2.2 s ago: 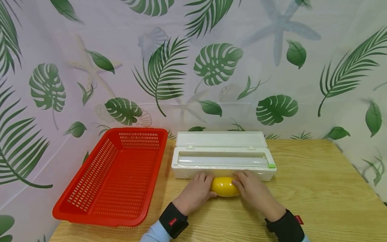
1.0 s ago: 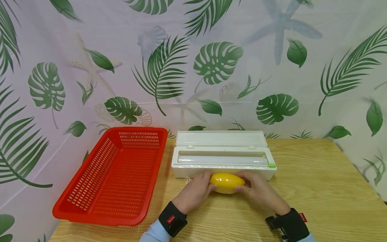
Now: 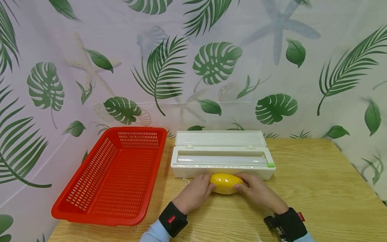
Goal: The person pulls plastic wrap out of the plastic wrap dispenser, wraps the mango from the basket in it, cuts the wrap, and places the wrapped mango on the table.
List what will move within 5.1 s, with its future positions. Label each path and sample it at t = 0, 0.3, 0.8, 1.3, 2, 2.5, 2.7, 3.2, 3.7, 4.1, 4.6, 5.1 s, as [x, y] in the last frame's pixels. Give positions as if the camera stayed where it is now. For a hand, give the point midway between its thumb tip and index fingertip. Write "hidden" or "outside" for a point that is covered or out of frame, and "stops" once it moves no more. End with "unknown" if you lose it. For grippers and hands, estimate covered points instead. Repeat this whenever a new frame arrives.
left hand: [219, 177] [219, 179] [219, 175] [219, 177] [219, 178] [218, 181] stops
right hand: [234, 177] [235, 177] [236, 175] [238, 174] [239, 176] [240, 177] [241, 178] [242, 179] [243, 179] [242, 179] [243, 179] [245, 179]

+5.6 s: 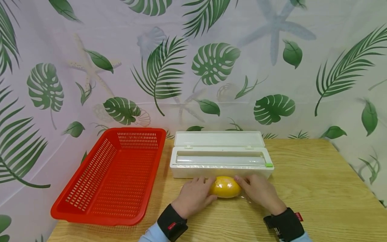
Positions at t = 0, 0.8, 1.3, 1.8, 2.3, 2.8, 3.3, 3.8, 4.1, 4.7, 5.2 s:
yellow mango: [225, 187] [226, 182] [239, 185] stops
clear plastic wrap sheet: [225, 186] [228, 185] [248, 190] stops
left hand: [220, 183] [220, 181] [232, 174] [251, 172] [264, 166] [265, 165] [262, 165] [260, 163] stops
right hand: [243, 178] [246, 175] [259, 173] [274, 177] [267, 169] [263, 169] [266, 173] [266, 173] [266, 173] [264, 172] [263, 171]

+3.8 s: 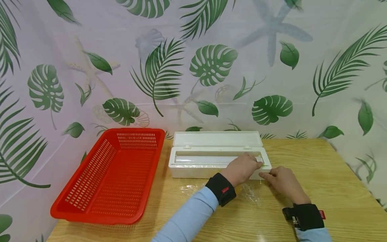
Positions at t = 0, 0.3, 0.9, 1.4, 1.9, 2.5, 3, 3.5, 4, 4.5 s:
right hand: [263, 173] [263, 173] [261, 172] [260, 171] [258, 169] [261, 169] [258, 167] [259, 169] [259, 161] [258, 160]

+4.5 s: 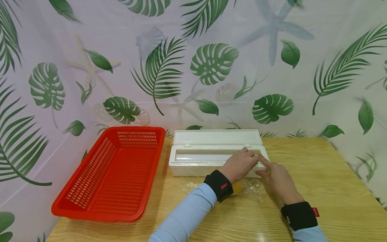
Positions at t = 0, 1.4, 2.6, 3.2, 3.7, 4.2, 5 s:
green slide cutter: hidden [245, 162] [229, 163] [225, 163] [222, 163] [220, 162] [218, 163]
left hand: [256, 159] [245, 160] [230, 160] [226, 161] [223, 160] [222, 161] [219, 160]

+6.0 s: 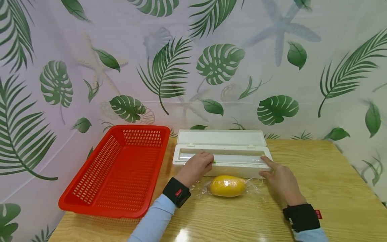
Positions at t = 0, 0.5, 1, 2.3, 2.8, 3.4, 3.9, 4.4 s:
green slide cutter: [213, 162] [210, 162] [206, 162] [199, 162] [195, 163] [191, 163] [188, 163] [186, 163]
left hand: [216, 161] [212, 160] [211, 160] [205, 160] [202, 160] [199, 159] [196, 159] [195, 159]

